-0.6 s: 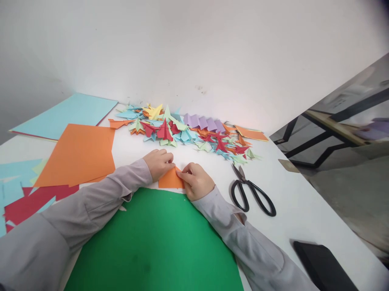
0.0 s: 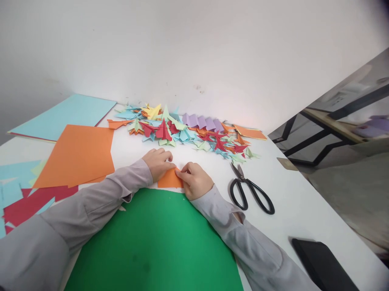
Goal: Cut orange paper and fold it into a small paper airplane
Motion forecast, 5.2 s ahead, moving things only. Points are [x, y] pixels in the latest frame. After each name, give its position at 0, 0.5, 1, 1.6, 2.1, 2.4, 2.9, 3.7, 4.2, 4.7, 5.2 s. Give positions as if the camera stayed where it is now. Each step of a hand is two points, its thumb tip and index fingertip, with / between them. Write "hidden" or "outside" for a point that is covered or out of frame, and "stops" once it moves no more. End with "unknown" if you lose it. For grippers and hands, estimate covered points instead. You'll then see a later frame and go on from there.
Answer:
small folded orange paper: [170, 179] [171, 179] [175, 180] [176, 181] [180, 180] [179, 180] [180, 180] [183, 181] [181, 181] [179, 179] [181, 176]
left hand: [166, 167]/[175, 168] [166, 168]/[174, 167] [173, 175]/[175, 171] [174, 179]/[176, 177] unknown
right hand: [180, 175]/[174, 175] [181, 176]/[174, 175] [180, 175]/[174, 175] [182, 177]/[178, 175] [187, 182]/[187, 183] [180, 177]/[178, 172] [186, 179]/[184, 179] [193, 183]/[184, 173] [186, 181]/[180, 171] [187, 181]/[181, 171] [183, 170]/[179, 163]

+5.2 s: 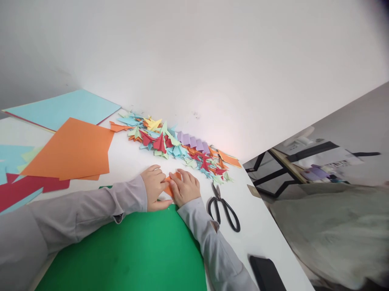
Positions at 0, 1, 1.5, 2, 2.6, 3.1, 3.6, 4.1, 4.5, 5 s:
left hand: [172, 201]/[168, 188] [172, 205]/[169, 190] [171, 206]/[169, 190] [165, 193]/[175, 174] [168, 191]/[168, 190] [164, 191]/[169, 190] [162, 198]/[170, 199] [164, 199]/[173, 199] [165, 203]/[174, 197] [165, 202]/[175, 196]
right hand: [172, 181]/[169, 174] [172, 178]/[173, 171] [172, 176]/[172, 169] [171, 192]/[175, 181] [172, 194]/[169, 190] [175, 193]/[170, 191] [178, 191]/[176, 195] [176, 188]/[178, 192] stops

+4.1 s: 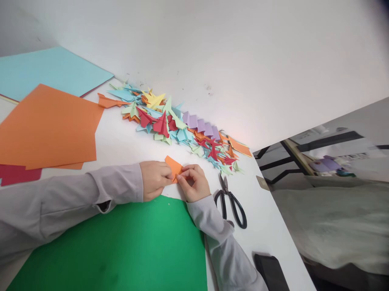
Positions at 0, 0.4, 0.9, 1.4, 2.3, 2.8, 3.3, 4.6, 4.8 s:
left hand: [163, 187]/[174, 187] [164, 191]/[174, 184] [164, 190]/[176, 184] [165, 189]/[177, 185] [163, 184]/[177, 185] [167, 192]/[174, 178] stops
right hand: [178, 175]/[179, 179] [180, 173]/[180, 176] [179, 173]/[181, 177] [178, 173]/[181, 177] [178, 173]/[181, 178] [178, 169]/[180, 173] [178, 170]/[181, 174] [184, 182]/[175, 174] [182, 185]/[175, 174]

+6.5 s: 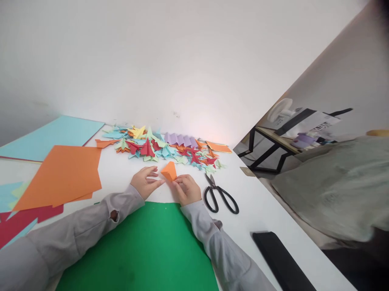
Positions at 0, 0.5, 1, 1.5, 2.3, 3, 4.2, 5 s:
small folded orange paper: [170, 172] [164, 181] [164, 189] [162, 191] [164, 201] [167, 200] [169, 195] [166, 202]
left hand: [164, 180]/[159, 168] [165, 176]/[163, 173] [164, 179]/[161, 175] [165, 181]/[161, 177] [166, 189]/[164, 192] [170, 188]/[155, 192] [166, 177]/[154, 190] [169, 191]/[163, 197]
right hand: [174, 182]/[172, 183] [164, 184]/[161, 187] [177, 176]/[178, 191] [162, 173]/[168, 184] [160, 183]/[169, 193] [164, 179]/[170, 190] [167, 177]/[177, 186] [160, 185]/[172, 193]

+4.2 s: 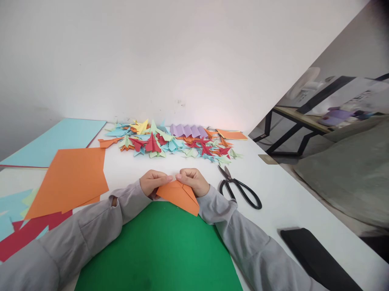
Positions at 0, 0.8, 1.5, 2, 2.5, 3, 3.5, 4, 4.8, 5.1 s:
small folded orange paper: [179, 196] [177, 203] [177, 206] [178, 205] [177, 203] [175, 196] [174, 197] [172, 202] [167, 187] [166, 189]
left hand: [175, 176]/[162, 189] [179, 191]/[173, 196] [182, 197]/[175, 198] [181, 201]/[175, 198] [180, 199]/[181, 193] [177, 186]/[174, 185] [176, 188]/[174, 188] [177, 185]/[172, 193] [171, 175]/[171, 177] [175, 181]/[168, 183]
right hand: [175, 176]/[187, 184] [169, 185]/[183, 192] [168, 184]/[181, 193] [168, 186]/[182, 195] [172, 178]/[178, 193] [175, 174]/[178, 188] [169, 197]/[183, 192] [166, 197]/[180, 194] [164, 183]/[171, 189] [163, 185]/[171, 192]

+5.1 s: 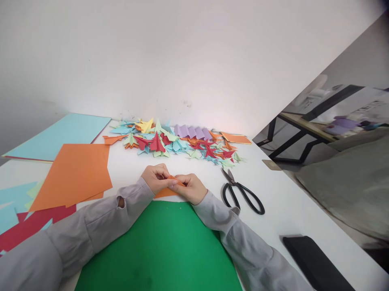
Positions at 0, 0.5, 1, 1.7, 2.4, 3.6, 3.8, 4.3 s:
left hand: [179, 182]/[171, 182] [180, 177]/[169, 185] [179, 175]/[172, 181] [180, 177]/[170, 180] [181, 179]/[168, 182] [179, 177]/[166, 181] [181, 181]/[172, 182] [176, 169]/[163, 179]

